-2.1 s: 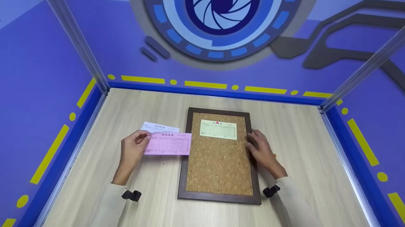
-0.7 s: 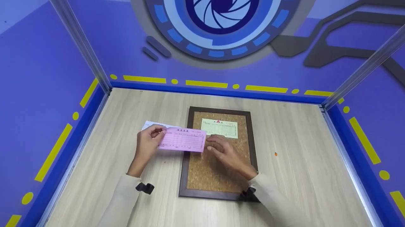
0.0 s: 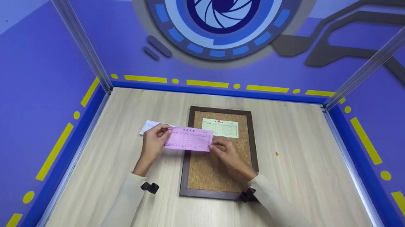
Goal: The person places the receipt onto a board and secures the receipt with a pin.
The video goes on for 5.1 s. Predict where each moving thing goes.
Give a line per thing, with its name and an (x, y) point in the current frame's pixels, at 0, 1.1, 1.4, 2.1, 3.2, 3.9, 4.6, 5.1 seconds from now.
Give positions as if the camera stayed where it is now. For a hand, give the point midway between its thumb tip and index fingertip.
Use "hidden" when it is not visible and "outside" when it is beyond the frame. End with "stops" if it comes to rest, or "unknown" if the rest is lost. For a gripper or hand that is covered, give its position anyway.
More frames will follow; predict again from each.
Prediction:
pink receipt: (189, 139) (206, 142) (209, 143) (215, 144) (218, 145) stops
left hand: (174, 133) (188, 136) (192, 137) (198, 137) (202, 138) stops
right hand: (211, 148) (227, 150) (231, 151) (235, 153) (239, 153) stops

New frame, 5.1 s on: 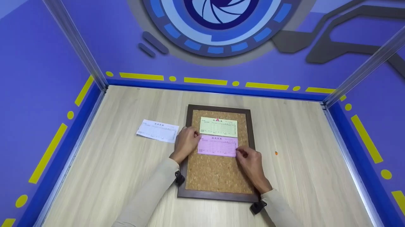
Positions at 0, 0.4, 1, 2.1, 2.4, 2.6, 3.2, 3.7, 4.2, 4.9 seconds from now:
right hand: (238, 153) (239, 153) (238, 152) (256, 149) (262, 149) (267, 148) (276, 147) (278, 150) (278, 152) (278, 154)

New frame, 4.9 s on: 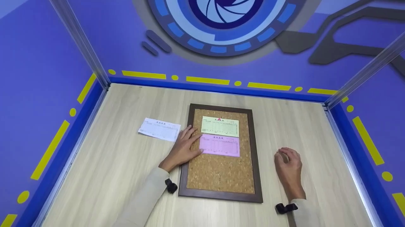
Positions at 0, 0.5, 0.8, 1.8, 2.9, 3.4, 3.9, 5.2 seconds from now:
orange push pin: hidden hidden hidden (278, 153) (266, 139) (258, 135) (250, 133) (228, 134)
right hand: (279, 155) (280, 156) (280, 157) (280, 156) (267, 143) (259, 139) (252, 137) (231, 136)

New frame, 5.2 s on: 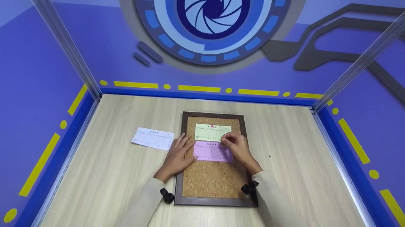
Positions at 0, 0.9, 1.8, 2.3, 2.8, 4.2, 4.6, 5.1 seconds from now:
orange push pin: (221, 140) (213, 143) stops
right hand: (224, 142) (216, 145) stops

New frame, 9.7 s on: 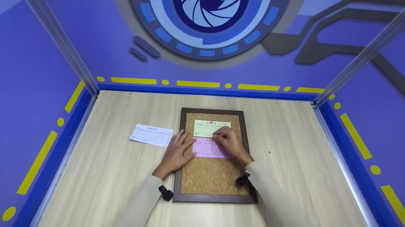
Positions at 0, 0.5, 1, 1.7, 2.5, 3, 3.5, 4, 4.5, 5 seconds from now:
left hand: (198, 149) (198, 149) (198, 149) (198, 149) (198, 149) (198, 148) (198, 148) (191, 145) (181, 142) (174, 141)
right hand: (216, 138) (229, 135) (239, 135) (246, 139) (246, 143) stops

